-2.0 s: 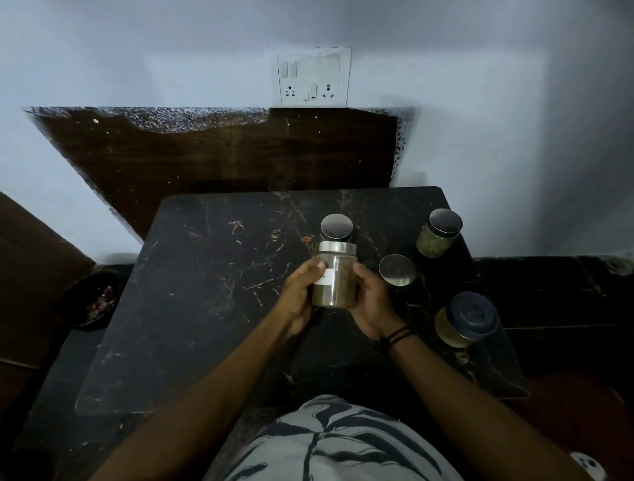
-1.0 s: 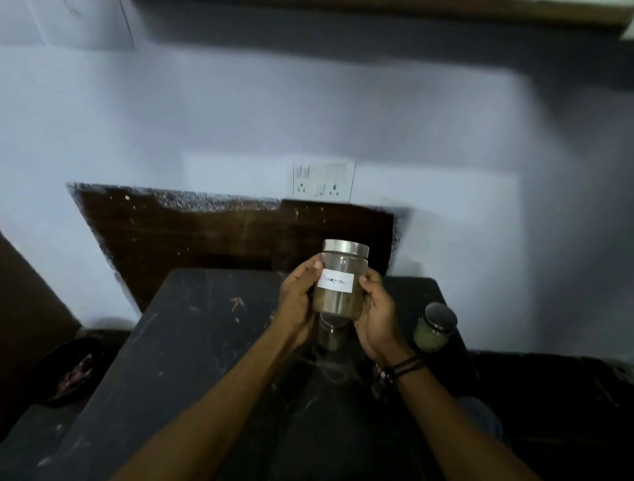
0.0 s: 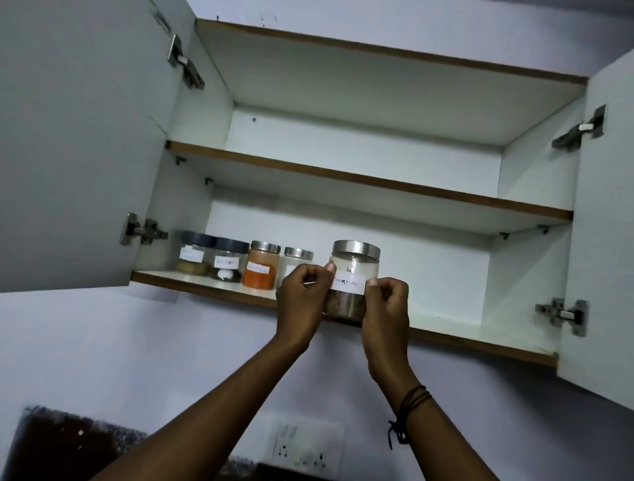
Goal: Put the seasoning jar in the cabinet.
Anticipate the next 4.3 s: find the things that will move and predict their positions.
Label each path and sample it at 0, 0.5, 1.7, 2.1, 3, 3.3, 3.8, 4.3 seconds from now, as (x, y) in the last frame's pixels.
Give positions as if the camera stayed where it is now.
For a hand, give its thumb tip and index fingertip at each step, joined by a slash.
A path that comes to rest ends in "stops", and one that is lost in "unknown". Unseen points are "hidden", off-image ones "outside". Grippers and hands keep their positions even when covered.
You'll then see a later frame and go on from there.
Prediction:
steel-lidded jar of brown spice: (352, 282) (339, 267) (327, 273) stops
left hand: (331, 264)/(332, 279) (321, 269)/(328, 265) (332, 303)/(341, 300) (332, 465)/(345, 462) outside outside outside outside
right hand: (372, 280)/(372, 282) (343, 278)/(347, 276) (343, 307)/(340, 298) (332, 478)/(325, 460) outside outside outside outside

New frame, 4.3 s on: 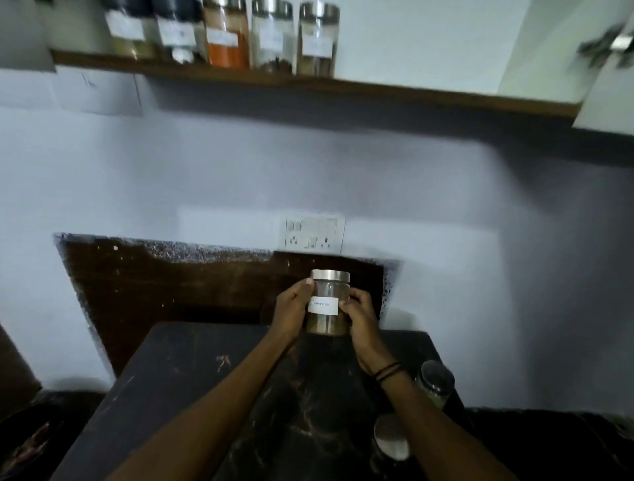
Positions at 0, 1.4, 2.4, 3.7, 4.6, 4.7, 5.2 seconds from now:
steel-lidded jar of brown spice: (328, 303) (370, 24) (357, 50) stops
steel-lidded jar of black pepper: (390, 445) hidden hidden (393, 431) (368, 405) (364, 408) (382, 319)
left hand: (312, 282)/(325, 288) (359, 18)/(365, 12) (386, 61)/(389, 56) (386, 400)/(391, 415) (353, 387)/(357, 389) (356, 388)/(359, 393) (373, 305)/(376, 304)
right hand: (342, 302)/(342, 290) (390, 31)/(385, 27) (406, 74)/(402, 61) (381, 449)/(397, 409) (383, 401)/(372, 395) (382, 406)/(372, 402) (398, 328)/(393, 313)

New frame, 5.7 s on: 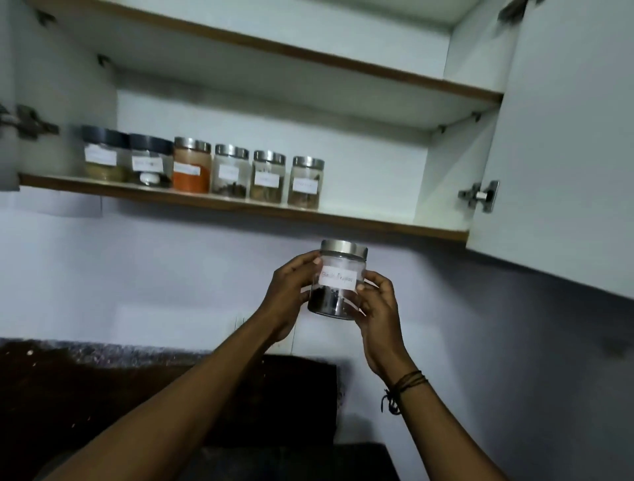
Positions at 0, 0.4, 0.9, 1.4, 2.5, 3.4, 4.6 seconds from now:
steel-lidded jar of black pepper: (338, 279) (353, 188) (350, 175) (344, 181) hidden hidden hidden
left hand: (318, 262)/(325, 254) (334, 182)/(331, 181) (331, 181)/(338, 171) (337, 193)/(332, 185) outside outside outside
right hand: (359, 286)/(359, 274) (378, 195)/(375, 193) (356, 188)/(363, 183) (345, 198)/(351, 195) outside outside outside

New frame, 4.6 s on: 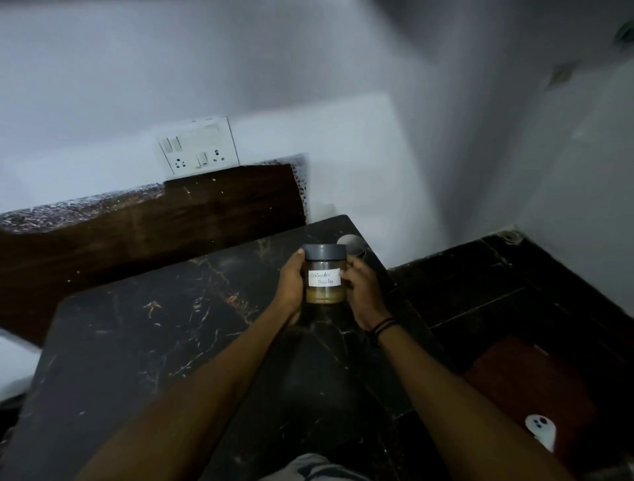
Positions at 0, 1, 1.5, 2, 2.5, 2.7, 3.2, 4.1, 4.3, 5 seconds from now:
grey-lidded jar of coriander powder: (325, 274) outside outside outside outside stops
steel-lidded jar of green fennel: (352, 247) (352, 247) (352, 247) (352, 247) (352, 247) (352, 247) (352, 247) (342, 235) (340, 225) (338, 235)
left hand: (304, 252)/(322, 258) outside outside outside outside (309, 7)/outside (347, 236)/(352, 238) (328, 221)/(329, 229) (334, 207)/(331, 213) (328, 223)/(327, 223)
right hand: (339, 272)/(333, 258) outside outside outside outside (321, 10)/outside (347, 243)/(348, 235) (340, 238)/(363, 219) (350, 219)/(364, 207) (353, 223)/(343, 213)

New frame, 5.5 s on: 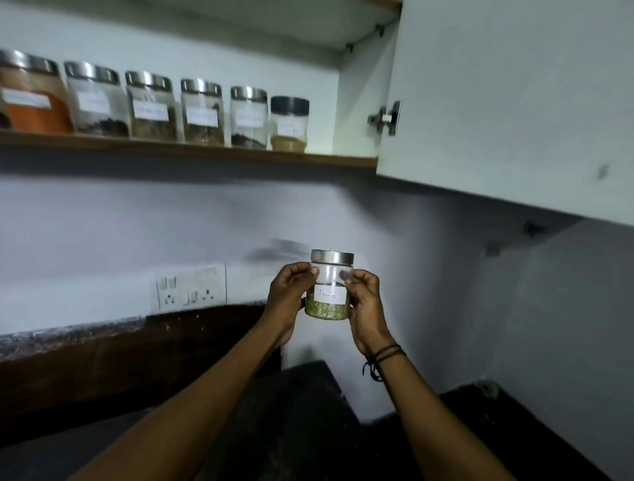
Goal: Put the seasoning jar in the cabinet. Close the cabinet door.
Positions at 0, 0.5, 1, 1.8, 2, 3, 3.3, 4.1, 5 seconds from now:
steel-lidded jar of green fennel: (329, 285) (341, 152) (338, 96) (334, 114) (336, 109) (358, 90) (358, 90) hidden hidden
wooden cabinet door with white inside: (513, 101) (513, 101) (513, 101) (513, 101) (513, 101) outside outside outside outside
left hand: (316, 272)/(315, 268) (323, 165)/(318, 149) (323, 106)/(323, 105) (337, 134)/(325, 129) (336, 120)/(332, 116) outside outside outside (158, 24)/outside
right hand: (347, 284)/(349, 275) (358, 182)/(357, 165) (351, 129)/(354, 107) (343, 141)/(345, 139) (343, 135)/(345, 135) outside outside outside (171, 70)/(166, 5)

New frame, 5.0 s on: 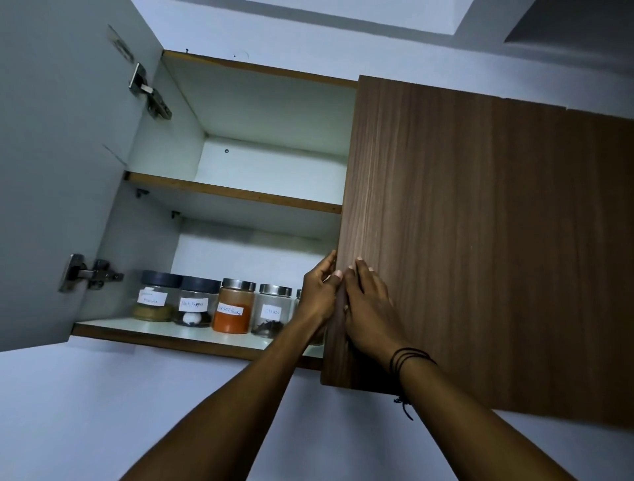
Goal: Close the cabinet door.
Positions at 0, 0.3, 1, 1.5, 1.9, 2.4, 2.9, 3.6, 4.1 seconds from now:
wooden cabinet door with white inside: (61, 169) (61, 169) (61, 169) (61, 169) outside outside (203, 178) (216, 210) (213, 206)
left hand: (341, 272)/(335, 252) (342, 271)/(339, 250) (164, 199)/(190, 196) outside outside outside (254, 250)/(240, 185) (333, 296)/(327, 259) (342, 301)/(328, 260)
right hand: (344, 305)/(350, 262) (337, 306)/(349, 266) (162, 251)/(175, 188) outside unknown

